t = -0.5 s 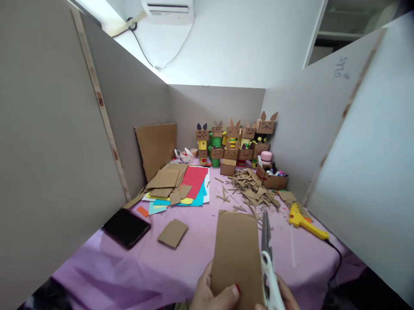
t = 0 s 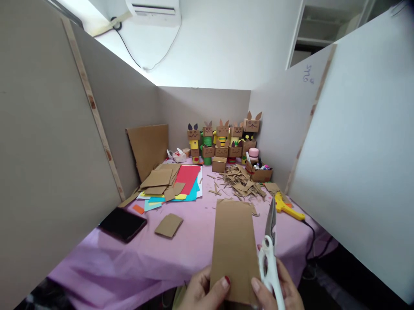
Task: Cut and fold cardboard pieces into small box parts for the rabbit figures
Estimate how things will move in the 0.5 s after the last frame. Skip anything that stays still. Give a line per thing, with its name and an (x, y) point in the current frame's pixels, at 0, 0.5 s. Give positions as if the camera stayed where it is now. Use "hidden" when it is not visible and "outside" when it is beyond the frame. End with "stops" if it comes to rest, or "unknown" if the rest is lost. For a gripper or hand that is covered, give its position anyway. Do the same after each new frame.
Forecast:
long rectangular cardboard piece: (231, 251) (239, 266)

